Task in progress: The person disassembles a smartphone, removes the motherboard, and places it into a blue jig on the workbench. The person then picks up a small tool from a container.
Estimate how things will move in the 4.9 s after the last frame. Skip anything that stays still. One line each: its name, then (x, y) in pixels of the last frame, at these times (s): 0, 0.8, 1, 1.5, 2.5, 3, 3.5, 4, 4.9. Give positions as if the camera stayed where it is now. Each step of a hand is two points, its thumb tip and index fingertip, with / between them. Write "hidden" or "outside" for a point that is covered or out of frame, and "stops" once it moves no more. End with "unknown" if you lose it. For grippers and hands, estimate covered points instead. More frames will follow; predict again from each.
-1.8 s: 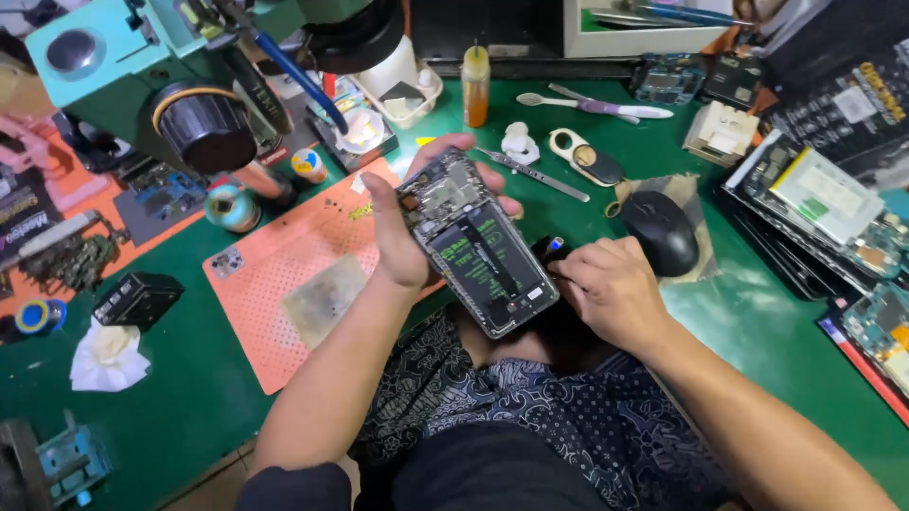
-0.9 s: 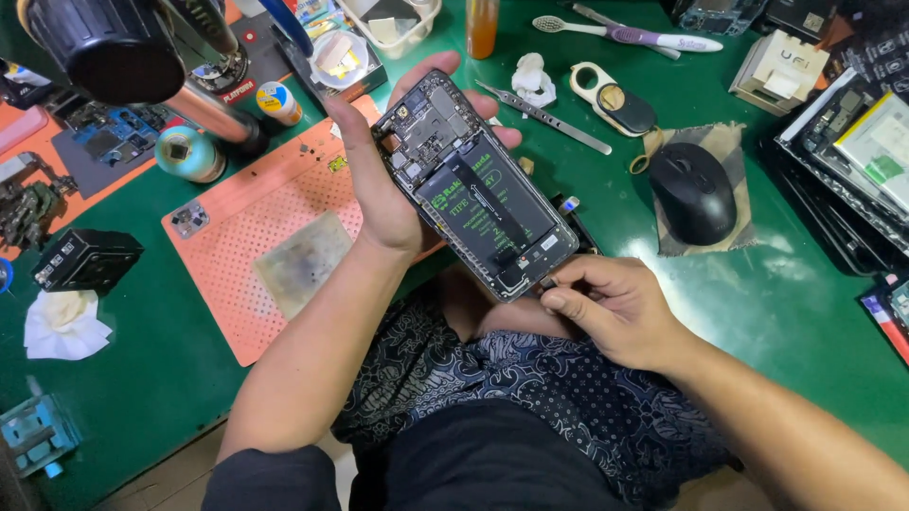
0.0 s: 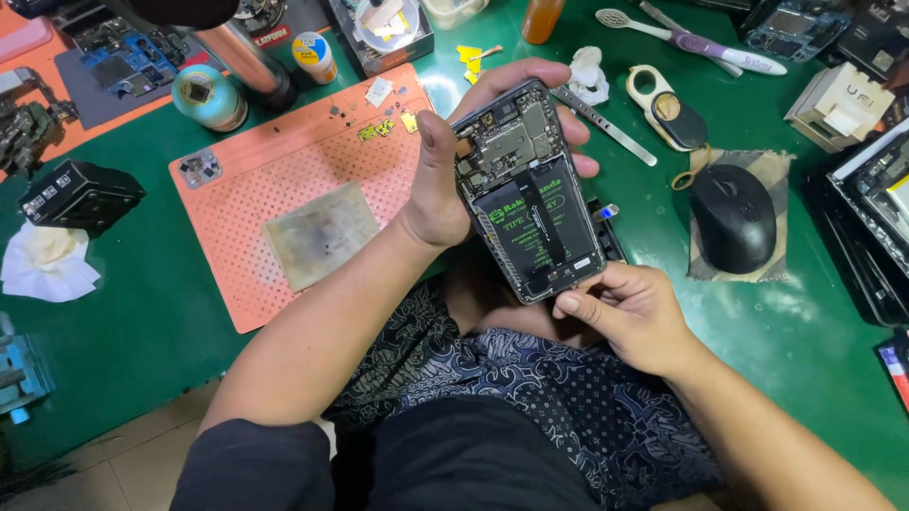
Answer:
phone motherboard: (507, 142) (509, 146) (510, 145) (511, 147) (511, 147) (512, 146) (512, 146) (513, 144) (494, 125)
left hand: (424, 125)/(558, 80) (432, 130)/(562, 87) (434, 128)/(560, 85) (437, 130)/(562, 87) (437, 128)/(562, 89) (438, 120)/(563, 87) (438, 121)/(564, 88) (439, 123)/(564, 85) (412, 102)/(518, 56)
right hand: (566, 305)/(566, 306) (563, 306)/(565, 307) (561, 306)/(564, 305) (560, 307)/(563, 308) (560, 309)/(562, 308) (561, 308)/(564, 309) (560, 309)/(562, 308) (560, 307)/(563, 308) (597, 287)/(611, 267)

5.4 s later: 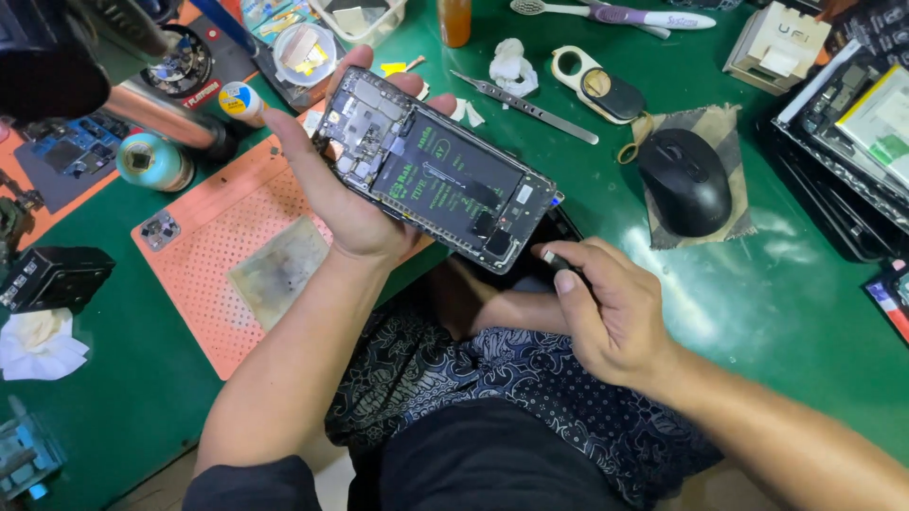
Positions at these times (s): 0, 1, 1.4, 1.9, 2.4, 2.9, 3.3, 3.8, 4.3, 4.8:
opened smartphone: (433, 169) (441, 184) (430, 190) stops
phone motherboard: (365, 132) (380, 143) (373, 147) stops
black charging cable: (558, 261) (544, 260) (539, 257) stops
left hand: (267, 113)/(369, 58) (297, 144)/(383, 78) (293, 157)/(383, 82) stops
right hand: (567, 274)/(545, 250) (537, 272)/(546, 248) (534, 266)/(543, 249) (530, 267)/(539, 250) stops

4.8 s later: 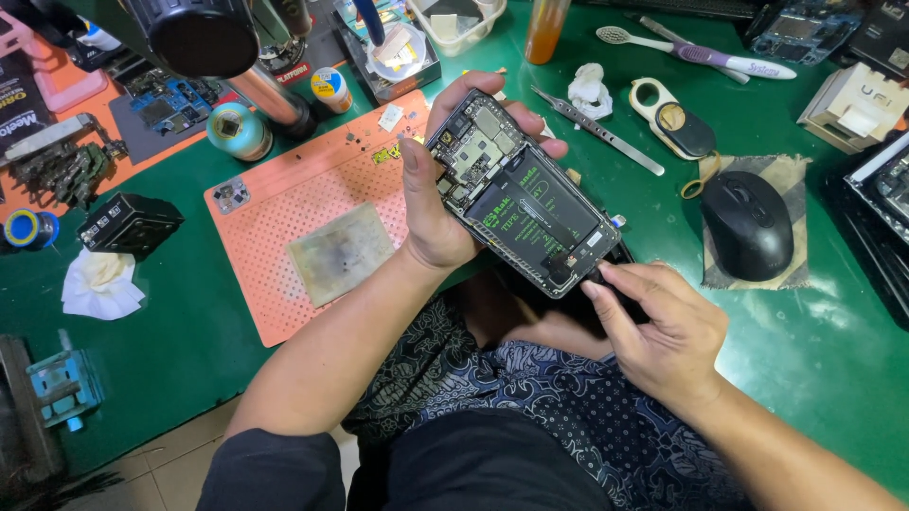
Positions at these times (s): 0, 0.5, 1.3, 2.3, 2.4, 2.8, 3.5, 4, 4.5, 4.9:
opened smartphone: (521, 194) (521, 194) (522, 193) (534, 223) (525, 234) (461, 273) (567, 329) (562, 336) (554, 343) (550, 331)
phone motherboard: (476, 146) (476, 146) (476, 146) (479, 169) (461, 186) (413, 232) (570, 287) (570, 289) (567, 293) (543, 288)
black charging cable: (596, 277) (596, 277) (597, 277) (618, 313) (624, 316) (620, 388) (601, 430) (620, 407) (606, 429) (619, 400)
left hand: (408, 146)/(498, 88) (410, 145)/(496, 90) (407, 143)/(498, 85) (388, 163)/(501, 97) (362, 181)/(477, 108) (320, 225)/(430, 162) (553, 288)/(594, 245) (552, 281)/(593, 250) (559, 278)/(593, 255) (508, 267)/(564, 236)
right hand: (587, 285)/(602, 270) (587, 285)/(602, 270) (589, 285)/(601, 270) (596, 324)/(617, 299) (606, 322)/(614, 302) (576, 375)/(606, 380) (561, 396)/(617, 410) (577, 380)/(601, 387) (566, 399)/(596, 403) (584, 395)/(592, 376)

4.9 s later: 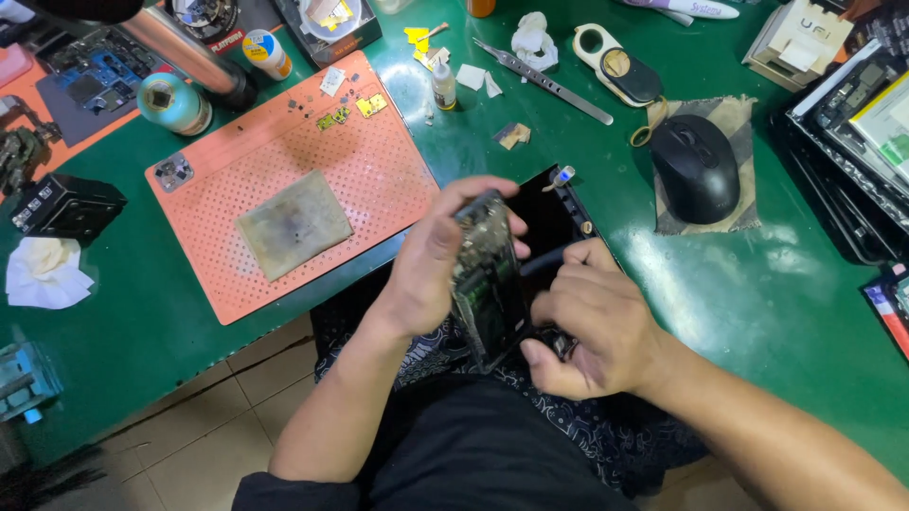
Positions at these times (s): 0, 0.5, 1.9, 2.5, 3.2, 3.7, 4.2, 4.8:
opened smartphone: (490, 284) (390, 237) (406, 264) (474, 284) (499, 310) (490, 328) (493, 326) (464, 311)
phone motherboard: (480, 241) (307, 216) (363, 251) (462, 287) (531, 291) (525, 300) (527, 305) (431, 313)
black charging cable: (562, 348) (520, 277) hidden hidden hidden hidden hidden hidden
left hand: (437, 219)/(503, 190) (211, 251)/(289, 146) (297, 310)/(361, 183) (505, 366)/(451, 199) (540, 346)/(477, 237) (535, 356)/(481, 258) (537, 360)/(487, 255) (457, 389)/(422, 241)
right hand: (526, 345)/(538, 328) (535, 280)/(514, 270) (496, 329)/(529, 207) (511, 362)/(521, 239) (528, 347)/(543, 226) (553, 371)/(551, 300) (547, 389)/(547, 309) (498, 378)/(506, 299)

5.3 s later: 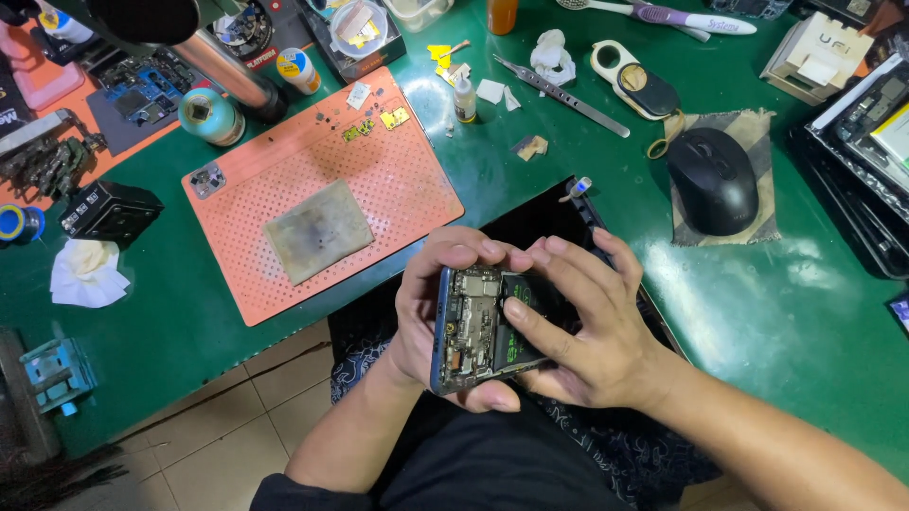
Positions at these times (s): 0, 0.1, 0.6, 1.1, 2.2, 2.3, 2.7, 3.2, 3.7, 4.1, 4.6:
opened smartphone: (491, 325) (491, 328) (488, 342) (489, 351) (511, 294) (527, 294) (535, 295) (398, 276) (375, 282) (407, 316) (438, 343)
phone motherboard: (474, 324) (475, 326) (480, 339) (483, 350) (521, 290) (537, 292) (544, 292) (332, 267) (307, 267) (375, 282) (420, 301)
black charging cable: hidden hidden hidden hidden hidden hidden hidden (531, 294) (541, 299) (593, 205) (580, 213)
left hand: (503, 405)/(471, 263) (503, 404)/(472, 265) (509, 413)/(482, 279) (514, 419)/(488, 287) (563, 334)/(484, 214) (553, 315)/(497, 220) (541, 311)/(498, 221) (356, 324)/(308, 192) (308, 325)/(288, 194) (355, 338)/(398, 207) (388, 348)/(454, 230)
right hand: (509, 365)/(510, 307) (514, 368)/(509, 309) (514, 374)/(508, 313) (521, 375)/(516, 320) (516, 346)/(540, 258) (523, 341)/(541, 256) (523, 340)/(536, 256) (525, 321)/(521, 276) (531, 313)/(522, 282) (594, 200)/(603, 198) (577, 193)/(593, 207)

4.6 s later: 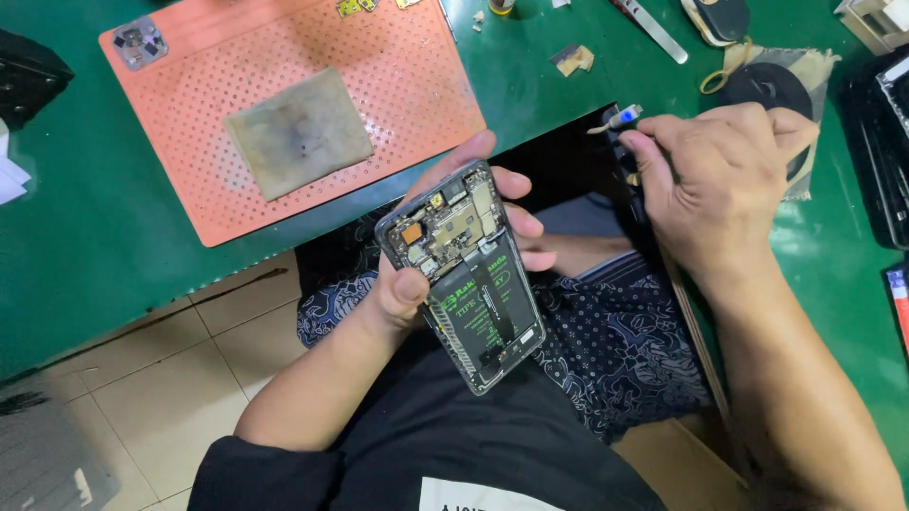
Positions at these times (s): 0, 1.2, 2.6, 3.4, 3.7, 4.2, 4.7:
opened smartphone: (466, 280) (510, 311) (536, 323) (558, 336) (548, 328) (570, 286) (539, 319)
phone motherboard: (447, 227) (512, 256) (541, 268) (568, 291) (560, 281) (601, 293) (581, 292)
left hand: (414, 283)/(487, 143) (470, 297)/(542, 184) (501, 307)/(570, 198) (534, 339)/(592, 221) (510, 334)/(568, 198) (568, 380)/(523, 197) (497, 322)/(526, 176)
right hand: (625, 117)/(642, 136) (520, 413)/(580, 404) (527, 446)/(566, 420) (544, 448)/(566, 416) (589, 302)/(618, 252) (598, 321)/(621, 244) (606, 298)/(615, 272)

